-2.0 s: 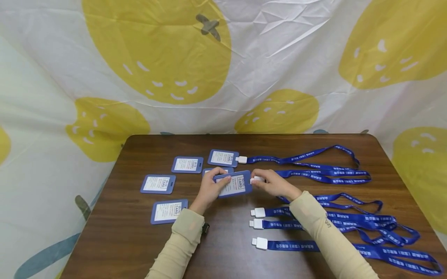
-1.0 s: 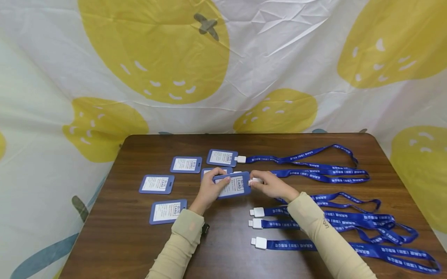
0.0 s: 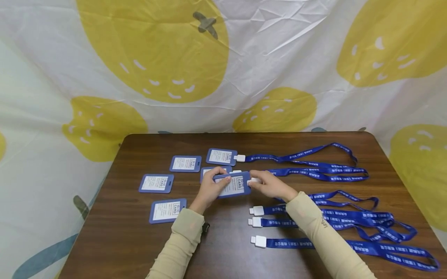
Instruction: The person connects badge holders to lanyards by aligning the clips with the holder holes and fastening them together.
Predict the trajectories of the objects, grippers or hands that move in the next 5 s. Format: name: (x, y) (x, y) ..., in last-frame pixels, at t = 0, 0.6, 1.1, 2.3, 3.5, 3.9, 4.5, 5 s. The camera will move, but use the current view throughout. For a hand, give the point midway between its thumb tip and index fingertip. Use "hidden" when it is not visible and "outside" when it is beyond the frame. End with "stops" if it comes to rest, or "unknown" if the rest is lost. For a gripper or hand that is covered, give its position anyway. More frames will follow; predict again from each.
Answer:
blue badge holder: (233, 184) (229, 184) (221, 189) (216, 197) stops
left hand: (226, 175) (223, 174) (215, 177) (208, 180) (185, 189) (178, 196) (175, 201) (175, 203)
right hand: (243, 180) (242, 182) (255, 184) (275, 186) (267, 192) (261, 194) (254, 197) (252, 199)

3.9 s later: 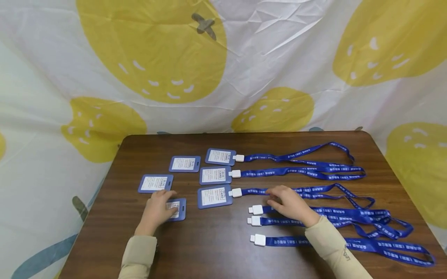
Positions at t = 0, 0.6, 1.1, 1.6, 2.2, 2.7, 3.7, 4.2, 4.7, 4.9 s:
blue badge holder: (172, 210) (170, 210) (170, 210) (171, 211) (175, 212) (190, 211) (216, 199) (223, 195) (227, 194) (228, 194)
left hand: (177, 196) (175, 201) (175, 203) (175, 204) (177, 199) (191, 196) (214, 187) (221, 181) (224, 180) (225, 179)
right hand: (260, 193) (253, 196) (251, 198) (248, 202) (249, 203) (250, 202) (245, 189) (243, 185) stops

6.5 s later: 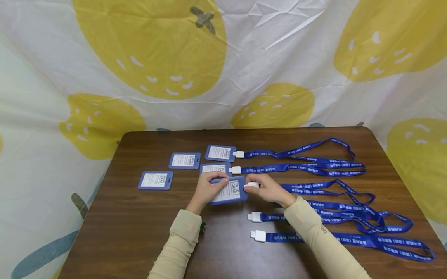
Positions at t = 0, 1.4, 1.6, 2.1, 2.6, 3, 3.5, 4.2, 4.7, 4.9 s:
blue badge holder: (228, 191) (216, 206) (214, 207) (214, 212) (215, 215) stops
left hand: (225, 176) (215, 189) (215, 192) (213, 196) (211, 195) (203, 190) (188, 174) (167, 171) (164, 174) (164, 177)
right hand: (240, 184) (260, 194) (262, 196) (267, 197) (268, 195) (265, 194) (250, 211) stops

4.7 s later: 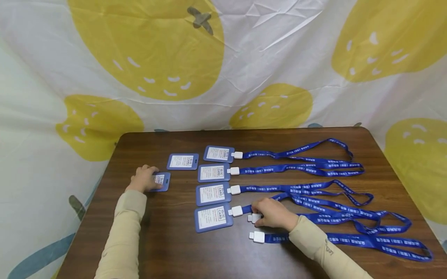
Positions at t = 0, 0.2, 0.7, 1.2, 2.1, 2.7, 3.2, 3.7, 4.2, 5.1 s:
blue badge holder: (158, 182) (157, 183) (159, 185) (165, 189) (199, 185) (213, 186) (217, 186) (220, 186) stops
blue lanyard with white clip: (333, 218) (333, 218) (333, 218) (332, 217) (330, 212) (326, 211) stops
left hand: (162, 175) (162, 179) (166, 178) (169, 176) (202, 172) (213, 172) (218, 174) (219, 173) (221, 173) (223, 173)
right hand: (249, 214) (250, 214) (248, 210) (247, 203) (241, 192) (235, 187) (233, 186) (232, 184) stops

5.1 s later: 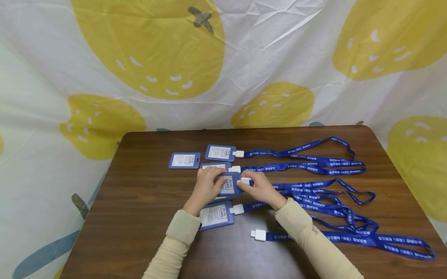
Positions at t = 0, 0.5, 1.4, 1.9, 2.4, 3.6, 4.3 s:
blue badge holder: (225, 184) (217, 184) (172, 195) (169, 198) stops
blue lanyard with white clip: (325, 208) (321, 207) (263, 193) (263, 195) (263, 196) (254, 195) (254, 195)
blue lanyard with white clip: (351, 239) (351, 239) (351, 239) (351, 239) (351, 239) (350, 239) (342, 240)
left hand: (224, 172) (217, 174) (178, 185) (174, 188) (174, 187) (175, 185) (175, 181)
right hand: (233, 180) (237, 187) (263, 192) (269, 192) (268, 192) (252, 227) (247, 203)

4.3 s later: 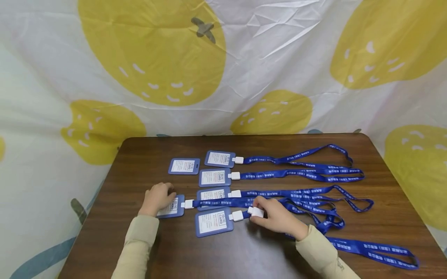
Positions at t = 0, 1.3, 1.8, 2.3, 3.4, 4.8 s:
blue badge holder: (184, 166) (184, 165) (184, 165) (186, 164) (211, 162) (222, 170)
blue lanyard with white clip: (341, 245) (327, 239) stops
left hand: (174, 186) (176, 164) (177, 164) (180, 162) (201, 160) (213, 166)
right hand: (246, 209) (239, 178) (238, 177) (241, 173) (240, 169) (238, 173)

